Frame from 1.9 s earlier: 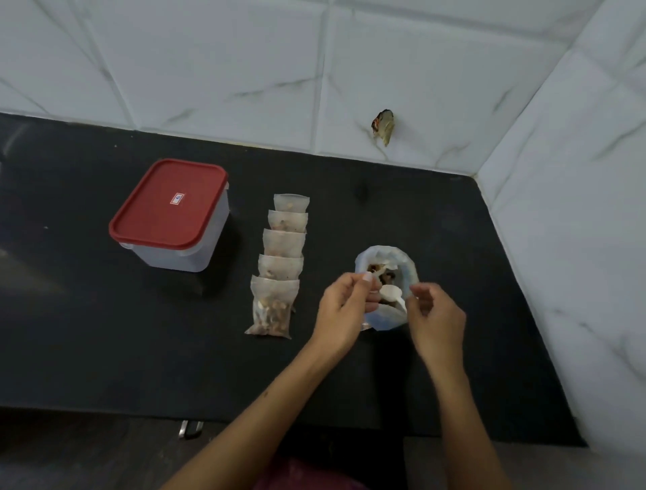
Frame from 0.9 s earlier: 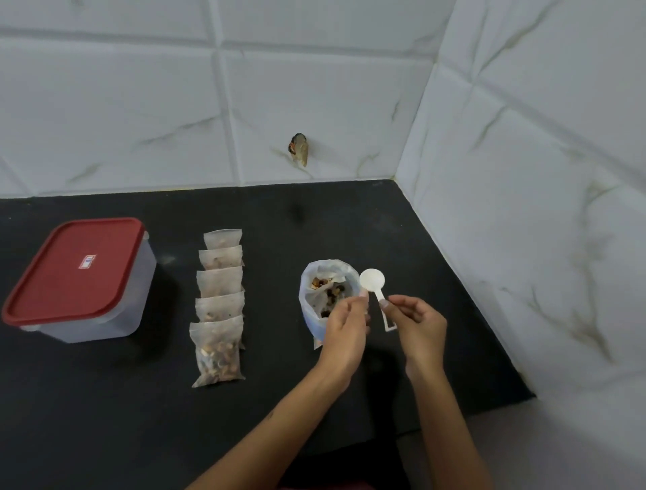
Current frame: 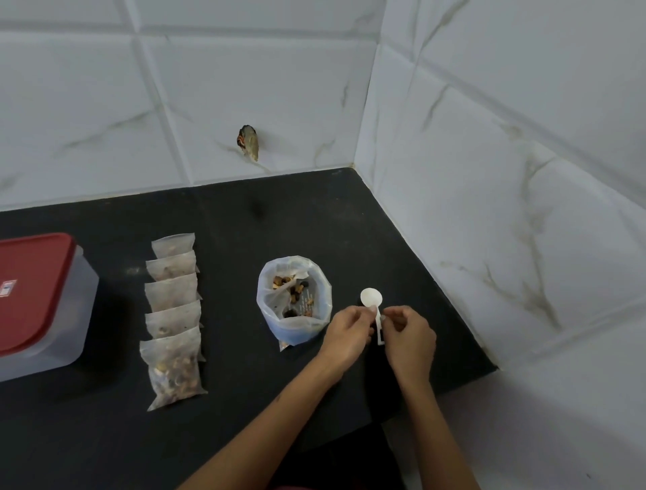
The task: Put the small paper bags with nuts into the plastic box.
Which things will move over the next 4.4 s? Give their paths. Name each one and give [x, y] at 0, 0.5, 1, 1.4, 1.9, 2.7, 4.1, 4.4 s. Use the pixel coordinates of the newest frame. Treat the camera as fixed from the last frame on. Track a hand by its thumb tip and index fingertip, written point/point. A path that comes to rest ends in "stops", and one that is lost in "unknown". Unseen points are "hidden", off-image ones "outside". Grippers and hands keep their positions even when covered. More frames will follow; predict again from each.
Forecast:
white plastic measuring spoon: [376, 312] [359, 316] stops
large blue-zip plastic bag of nuts: [294, 301] [295, 302] [279, 272] [275, 271] [280, 280] [279, 283] [279, 303] [283, 311]
left hand: [373, 305]/[381, 317] [276, 293]/[261, 307] [269, 285]/[248, 284] [265, 292]/[273, 286] [276, 299]/[283, 286] [270, 279]/[259, 277] [259, 259]/[276, 274] [266, 275]/[268, 282]
right hand: [387, 317]/[384, 309] [320, 298]/[327, 300] [308, 262]/[322, 253] [308, 274]/[297, 272] [300, 280]/[299, 279] [300, 276]/[303, 269] [295, 265]/[295, 256] [292, 277]/[314, 248]

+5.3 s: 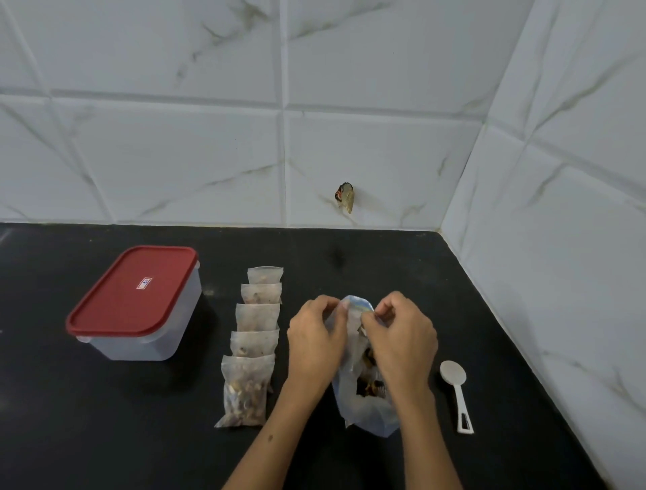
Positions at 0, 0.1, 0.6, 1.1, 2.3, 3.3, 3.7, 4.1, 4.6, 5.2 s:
large blue-zip plastic bag of nuts: [363, 372] [358, 365] [357, 353] [363, 348] [364, 330] [359, 349] [355, 356] [358, 360] [364, 366] [370, 372]
left hand: [346, 301]/[345, 301] [354, 305]/[344, 291] [341, 342]/[325, 334] [349, 321]/[348, 330] [354, 344]/[356, 337] [368, 365]/[351, 352] [348, 346]/[338, 347] [356, 357]/[340, 337] [335, 337]/[341, 331] [353, 310]/[356, 327]
right hand: [366, 311]/[374, 314] [357, 305]/[365, 312] [366, 333]/[371, 346] [381, 307]/[377, 333] [380, 336]/[387, 318] [369, 358]/[375, 333] [374, 341]/[380, 332] [372, 352]/[381, 328] [390, 331]/[388, 335] [377, 311]/[363, 331]

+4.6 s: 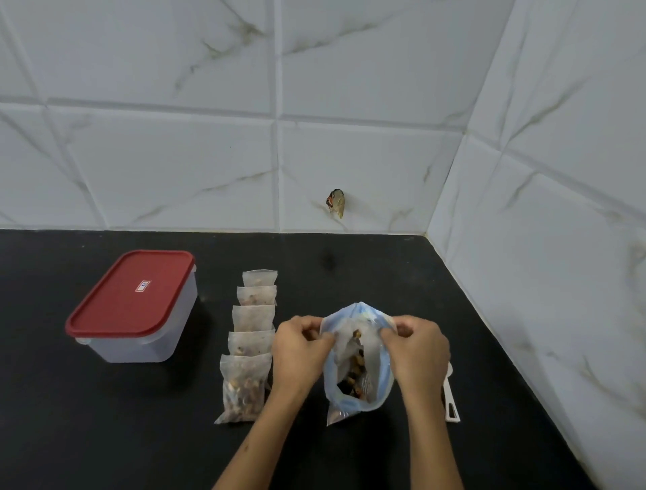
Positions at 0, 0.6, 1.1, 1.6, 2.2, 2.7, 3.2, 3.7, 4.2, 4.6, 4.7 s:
large blue-zip plastic bag of nuts: [357, 361] [363, 366] [365, 358] [362, 366] [360, 375] [369, 371] [358, 345] [354, 343] [356, 325] [363, 329] [361, 338]
left hand: [331, 334]/[336, 328] [347, 308]/[350, 325] [344, 295]/[338, 302] [343, 296]/[349, 289] [361, 295]/[353, 298] [350, 321]/[344, 341] [338, 304]/[321, 317] [349, 336]/[338, 344] [347, 317]/[354, 326] [352, 319]/[343, 328] [345, 315]/[346, 326]
right hand: [382, 328]/[380, 331] [369, 309]/[356, 328] [373, 308]/[375, 306] [364, 295]/[371, 298] [371, 295]/[378, 297] [384, 345]/[386, 352] [376, 309]/[391, 316] [379, 354]/[381, 357] [376, 331]/[377, 341] [374, 324]/[365, 338] [375, 326]/[357, 334]

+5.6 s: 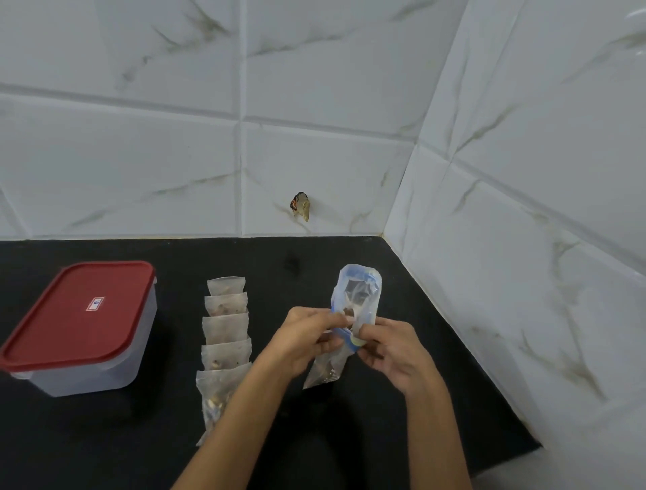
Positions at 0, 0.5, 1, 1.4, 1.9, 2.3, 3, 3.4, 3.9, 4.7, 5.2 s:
large blue-zip plastic bag of nuts: [346, 321] [340, 322] [341, 327] [341, 330] [345, 330] [343, 332] [342, 334] [343, 336] [340, 335] [330, 331] [331, 325]
left hand: [352, 322]/[352, 323] [343, 311]/[343, 309] [342, 331]/[336, 324] [343, 306]/[337, 313] [315, 315]/[320, 297] [335, 284]/[331, 300] [312, 302]/[321, 297] [339, 291]/[333, 297] [332, 277]/[330, 279] [283, 253]/[277, 258] [302, 265]/[306, 283]
right hand: [352, 337]/[348, 324] [361, 313]/[354, 309] [358, 334]/[357, 314] [352, 317]/[348, 314] [376, 325]/[376, 303] [365, 286]/[353, 303] [378, 312]/[371, 304] [361, 291]/[359, 296] [357, 292]/[362, 277] [377, 329]/[373, 327] [361, 278]/[374, 265]

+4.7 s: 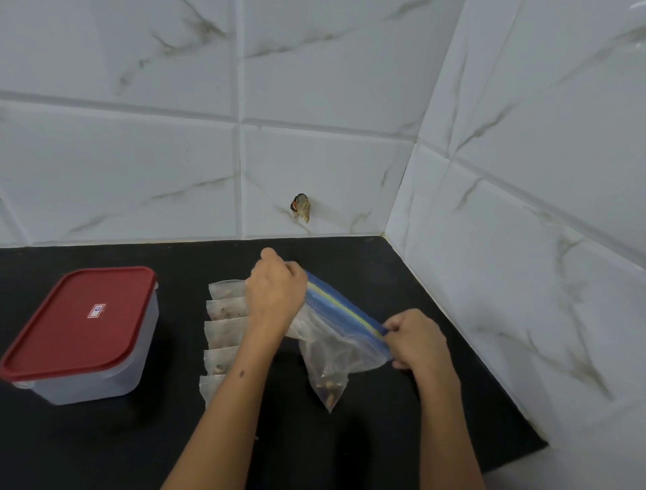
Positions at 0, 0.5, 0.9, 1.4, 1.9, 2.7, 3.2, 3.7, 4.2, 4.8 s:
large blue-zip plastic bag of nuts: [335, 337] [336, 332] [341, 333] [344, 330] [339, 335] [321, 341] [325, 342] [330, 347] [342, 344] [347, 336]
left hand: [286, 259]/[281, 264] [306, 272]/[310, 290] [327, 347]/[309, 292] [289, 358]/[301, 341] [329, 324]/[326, 300] [395, 310]/[395, 307] [393, 304]/[388, 304] [395, 303]/[394, 306] [312, 320]/[305, 302] [301, 304]/[302, 297]
right hand: [382, 335]/[379, 333] [366, 284]/[379, 270] [330, 307]/[343, 294] [340, 304]/[358, 288] [396, 328]/[388, 280] [395, 327]/[407, 306] [367, 384]/[372, 375] [400, 310]/[397, 301] [418, 307]/[410, 302] [430, 309]/[424, 301]

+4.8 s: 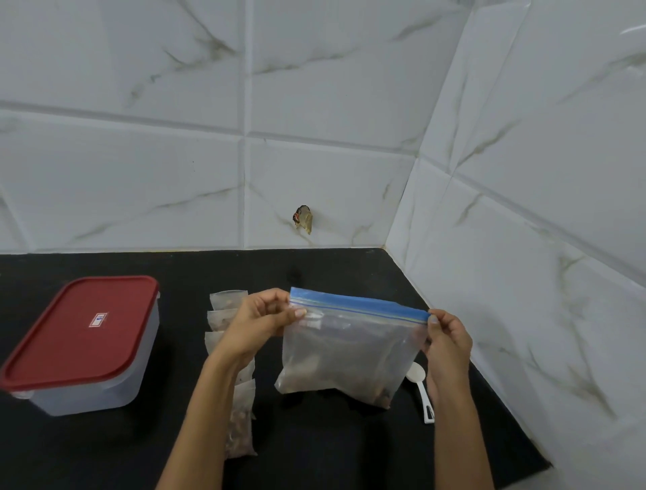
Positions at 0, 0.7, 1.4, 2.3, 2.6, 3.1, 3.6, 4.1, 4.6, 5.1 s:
large blue-zip plastic bag of nuts: [348, 347] [338, 347] [343, 346] [342, 351] [342, 352] [345, 346] [357, 346] [342, 385] [338, 383] [344, 372]
left hand: [303, 314]/[303, 307] [307, 311]/[309, 299] [304, 297]/[307, 294] [310, 299]/[309, 301] [308, 299]/[306, 305] [301, 288]/[301, 296] [300, 323]/[301, 332] [294, 373]/[293, 373] [294, 398]/[302, 379] [297, 351]/[302, 363]
right hand: [431, 320]/[424, 312] [310, 279]/[314, 282] [311, 297]/[308, 292] [328, 309]/[323, 304] [338, 321]/[341, 326] [410, 334]/[409, 332] [420, 359]/[414, 349] [393, 413]/[388, 409] [385, 427]/[376, 410] [396, 375]/[393, 358]

